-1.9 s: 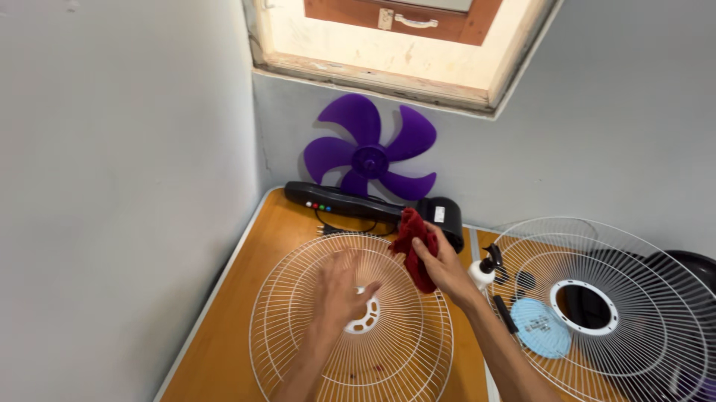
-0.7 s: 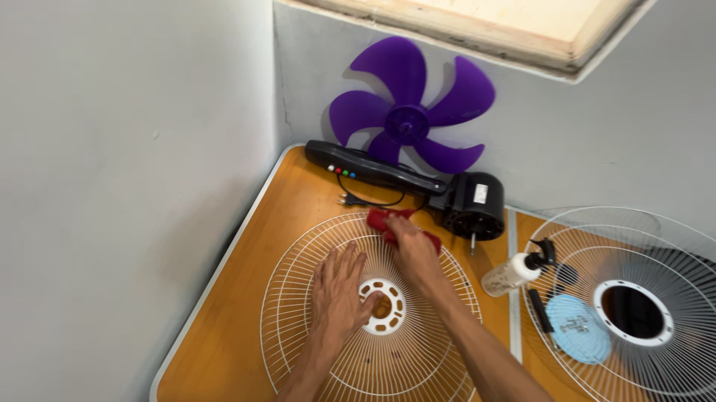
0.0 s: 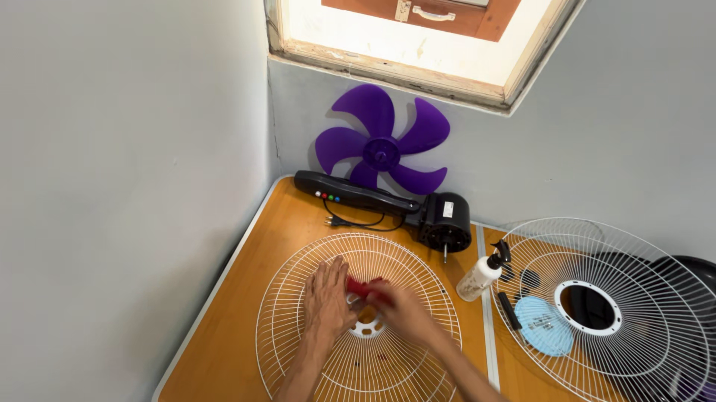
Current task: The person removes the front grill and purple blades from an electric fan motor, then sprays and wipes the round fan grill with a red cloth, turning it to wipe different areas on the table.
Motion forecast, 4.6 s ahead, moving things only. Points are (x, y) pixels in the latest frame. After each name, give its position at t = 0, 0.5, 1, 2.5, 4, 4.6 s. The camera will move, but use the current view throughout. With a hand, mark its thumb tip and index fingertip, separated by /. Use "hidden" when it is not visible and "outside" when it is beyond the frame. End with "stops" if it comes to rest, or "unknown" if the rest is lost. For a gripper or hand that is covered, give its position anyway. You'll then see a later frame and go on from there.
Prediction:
red cloth: (368, 291) (372, 220) (380, 241) (380, 240) (389, 237) (366, 307)
white wire fan grill with slotted hub: (365, 314) (368, 309) (368, 310) (361, 320) (364, 321) (355, 330)
left hand: (368, 309)/(342, 264) (368, 301)/(344, 261) (369, 301)/(343, 260) (365, 318)/(353, 254) (367, 319)/(346, 252) (349, 318)/(338, 259)
right hand: (372, 300)/(364, 285) (374, 221)/(375, 217) (384, 256)/(375, 233) (388, 256)/(379, 239) (394, 254)/(390, 238) (369, 328)/(364, 307)

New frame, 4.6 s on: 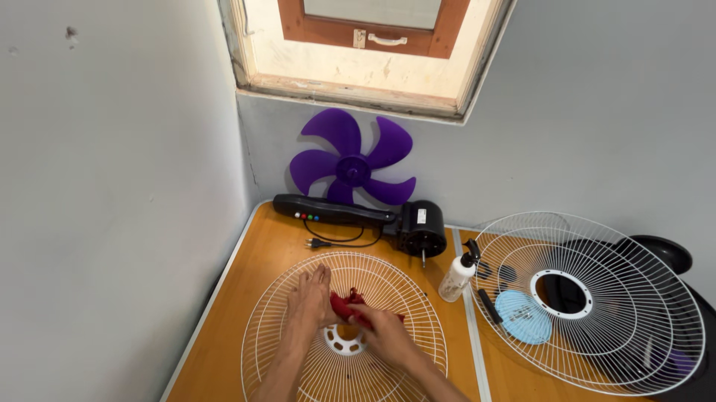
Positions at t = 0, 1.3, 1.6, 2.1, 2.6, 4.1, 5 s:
red cloth: (352, 308) (360, 279) (348, 295) (362, 238) (352, 255) (351, 245) (374, 234)
white wire fan grill with slotted hub: (346, 332) (344, 317) stops
right hand: (357, 328)/(351, 308) (358, 305)/(344, 275) (353, 307)/(345, 293) (363, 236)/(358, 226) (362, 272)/(356, 249) (355, 258)/(351, 243) (370, 226)/(367, 213)

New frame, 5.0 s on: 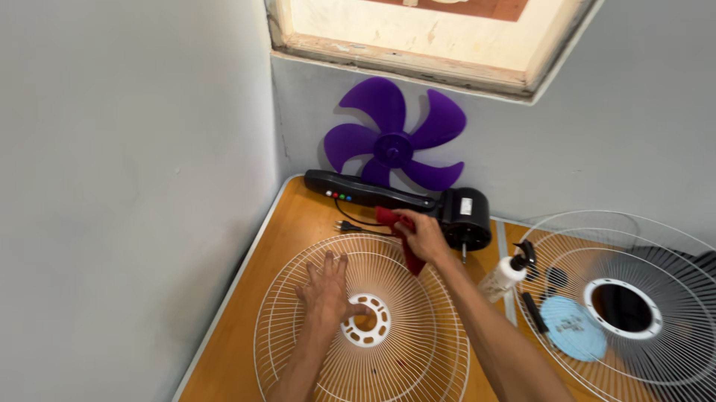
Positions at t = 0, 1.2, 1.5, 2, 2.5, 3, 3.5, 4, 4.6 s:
red cloth: (401, 231) (364, 301) (398, 232) (368, 225) (367, 255) (362, 305) (370, 224) (369, 243) (364, 300)
right hand: (397, 223)/(395, 208) (380, 321)/(366, 295) (404, 238)/(399, 221) (369, 231)/(366, 221) (380, 273)/(366, 254) (370, 319)/(357, 301) (380, 227)/(368, 214) (387, 260)/(368, 238) (370, 316)/(359, 297)

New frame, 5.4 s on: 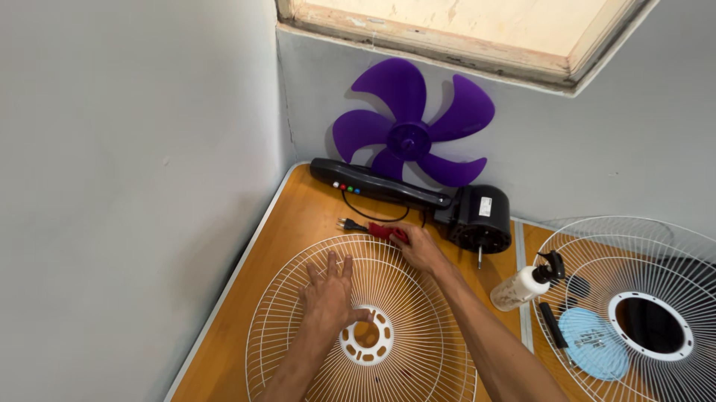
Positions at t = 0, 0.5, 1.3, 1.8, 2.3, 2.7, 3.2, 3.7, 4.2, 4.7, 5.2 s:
red cloth: (387, 232) (381, 268) (403, 231) (395, 239) (380, 296) (417, 252) (370, 226) (375, 255) (378, 298) (387, 224) (383, 241)
left hand: (371, 323)/(347, 256) (371, 325)/(346, 256) (374, 332)/(352, 254) (371, 327)/(357, 253) (369, 328)/(354, 252) (377, 325)/(330, 259) (380, 319)/(334, 262) (376, 322)/(333, 265) (375, 325)/(331, 260) (373, 328)/(342, 254) (373, 320)/(342, 252)
right hand: (392, 238)/(386, 226) (391, 289)/(379, 265) (405, 237)/(403, 221) (401, 247)/(395, 232) (384, 319)/(375, 293) (417, 245)/(412, 229) (377, 229)/(371, 219) (383, 277)/(370, 257) (389, 327)/(369, 300) (400, 236)/(386, 213) (395, 261)/(378, 238)

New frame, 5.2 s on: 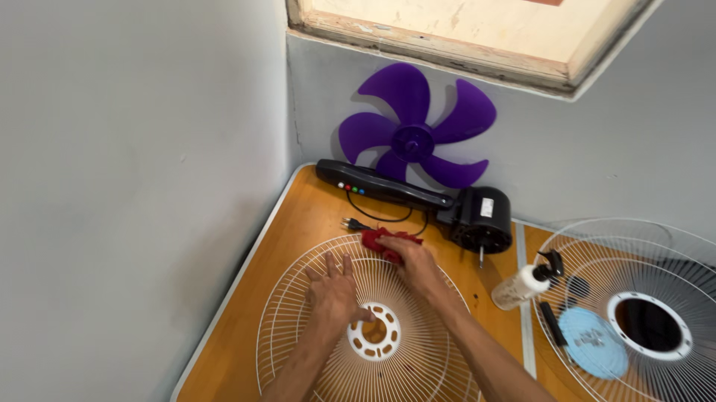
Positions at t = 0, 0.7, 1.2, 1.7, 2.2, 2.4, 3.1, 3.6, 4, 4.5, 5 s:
red cloth: (385, 242) (376, 310) (416, 239) (409, 248) (394, 283) (387, 298) (426, 249) (404, 284) (384, 313) (459, 248) (387, 225)
white wire fan grill with slotted hub: (374, 332) (372, 334) (368, 332) (369, 330) (367, 330) (369, 329) (370, 329) (369, 328) (367, 333) (370, 326) (387, 324)
left hand: (374, 322)/(343, 253) (372, 326)/(342, 254) (377, 329)/(378, 254) (377, 324)/(367, 251) (379, 326)/(364, 252) (377, 328)/(365, 253) (374, 325)/(365, 254) (375, 326)/(366, 252) (367, 315)/(366, 251) (367, 323)/(335, 291) (383, 318)/(339, 256)
right hand: (396, 262)/(379, 240) (384, 336)/(371, 308) (415, 239)/(416, 222) (418, 264)/(408, 242) (401, 302)/(387, 282) (399, 327)/(382, 296) (425, 256)/(429, 245) (412, 304)/(399, 280) (391, 337)/(382, 306) (458, 249)/(457, 236) (398, 229)/(388, 216)

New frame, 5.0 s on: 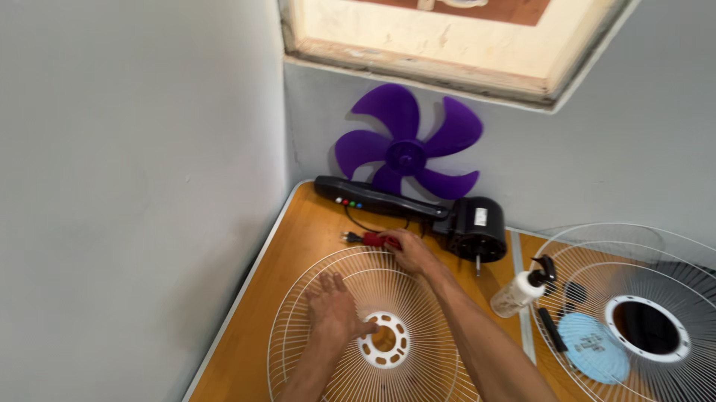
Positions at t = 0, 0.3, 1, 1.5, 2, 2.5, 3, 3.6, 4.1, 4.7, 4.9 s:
red cloth: (380, 240) (380, 246) (380, 306) (422, 244) (396, 243) (401, 275) (390, 317) (420, 254) (401, 306) (404, 325) (376, 299)
left hand: (378, 334)/(333, 273) (378, 334)/(333, 278) (372, 334)/(332, 280) (380, 340)/(349, 270) (380, 331)/(351, 264) (380, 333)/(352, 266) (344, 315)/(353, 261) (384, 333)/(353, 267) (382, 331)/(353, 265) (420, 333)/(392, 290) (376, 291)/(380, 279)
right hand: (391, 244)/(381, 231) (396, 252)/(379, 237) (389, 336)/(377, 309) (425, 251)/(420, 235) (408, 253)/(398, 237) (405, 303)/(388, 276) (398, 317)/(390, 300) (423, 265)/(423, 255) (396, 328)/(391, 298) (435, 313)/(410, 303) (418, 314)/(416, 300)

